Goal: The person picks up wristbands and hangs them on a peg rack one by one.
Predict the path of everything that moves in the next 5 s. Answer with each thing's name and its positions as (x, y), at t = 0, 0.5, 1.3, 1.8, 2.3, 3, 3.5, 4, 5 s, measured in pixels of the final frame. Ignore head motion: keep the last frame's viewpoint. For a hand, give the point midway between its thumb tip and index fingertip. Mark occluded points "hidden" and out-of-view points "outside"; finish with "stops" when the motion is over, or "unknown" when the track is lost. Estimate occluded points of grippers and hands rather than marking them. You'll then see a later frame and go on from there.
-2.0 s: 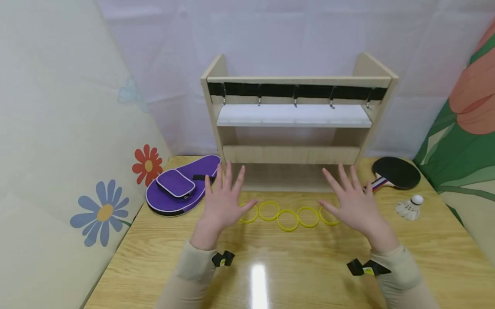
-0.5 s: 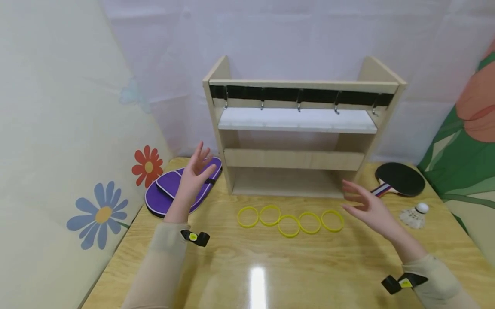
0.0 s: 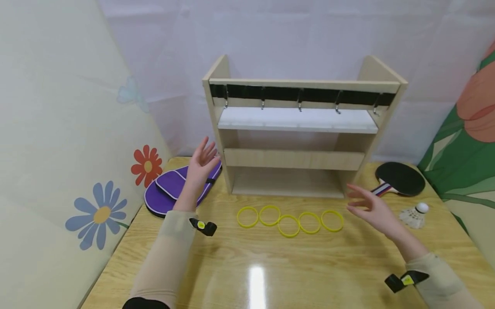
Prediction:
yellow silicone wristband: (333, 221) (333, 221) (333, 221) (333, 221) (332, 221) (335, 220) (337, 217) (330, 207) (319, 190)
left hand: (199, 146) (206, 142) (210, 144) stops
right hand: (330, 194) (330, 200) (323, 210) (321, 212) (320, 213) (325, 211) (326, 204) (318, 199) (312, 184)

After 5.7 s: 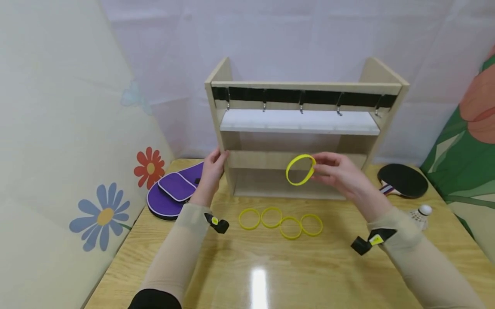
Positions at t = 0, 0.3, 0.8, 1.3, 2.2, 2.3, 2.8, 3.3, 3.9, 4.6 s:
yellow silicone wristband: (301, 170) (288, 161) (267, 148) (252, 128) (234, 117) (233, 120) stops
right hand: (294, 163) (283, 156) (264, 146) (249, 132) (230, 125) (230, 126) (228, 131) (236, 144) (259, 161) (290, 182)

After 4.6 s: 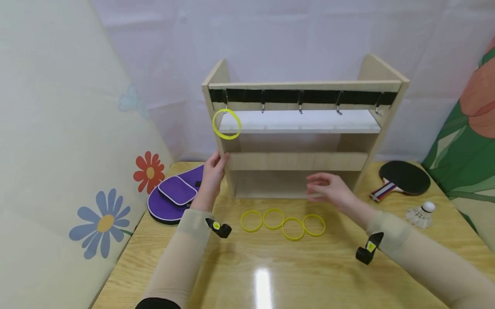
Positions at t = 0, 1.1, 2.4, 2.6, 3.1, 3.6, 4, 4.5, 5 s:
yellow silicone wristband: (314, 225) (314, 225) (314, 225) (314, 225) (313, 225) (317, 222) (318, 215) (319, 207) (316, 198)
right hand: (291, 182) (313, 201) (304, 214) (303, 215) (301, 217) (305, 213) (308, 206) (308, 198) (307, 191)

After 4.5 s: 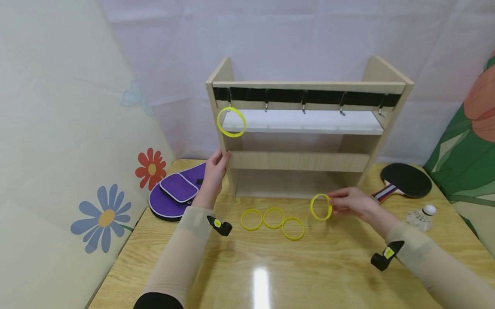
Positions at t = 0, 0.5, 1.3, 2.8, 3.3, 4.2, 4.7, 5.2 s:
yellow silicone wristband: (321, 207) (318, 197) (308, 177) (280, 123) (273, 117) (269, 122) stops
right hand: (309, 198) (308, 191) (301, 173) (274, 129) (268, 126) (264, 131) (271, 136) (279, 152)

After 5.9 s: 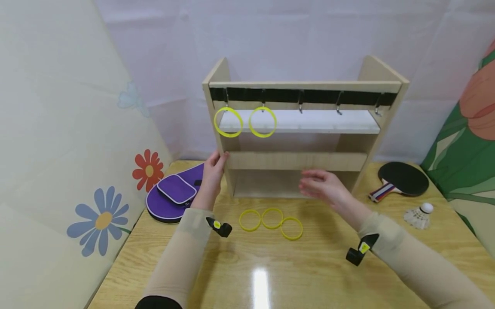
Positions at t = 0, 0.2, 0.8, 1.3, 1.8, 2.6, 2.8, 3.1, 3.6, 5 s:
yellow silicone wristband: (292, 228) (292, 228) (292, 228) (292, 228) (292, 228) (292, 228) (292, 228) (292, 228) (297, 233) (315, 163)
right hand: (285, 177) (287, 183) (290, 200) (290, 209) (288, 214) (285, 220) (284, 221) (282, 223) (285, 221) (309, 162)

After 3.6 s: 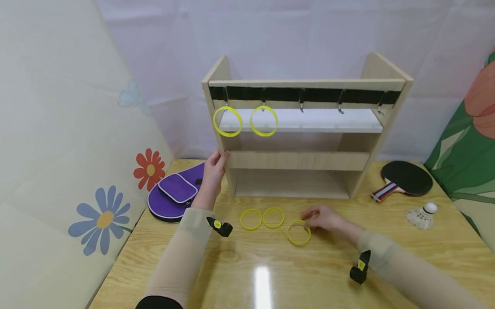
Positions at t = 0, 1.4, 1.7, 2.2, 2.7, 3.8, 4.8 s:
yellow silicone wristband: (299, 233) (317, 162) (313, 146) (305, 129) (305, 122) (303, 124) (301, 124)
right hand: (286, 221) (310, 162) (306, 147) (298, 131) (297, 128) (293, 134) (284, 170)

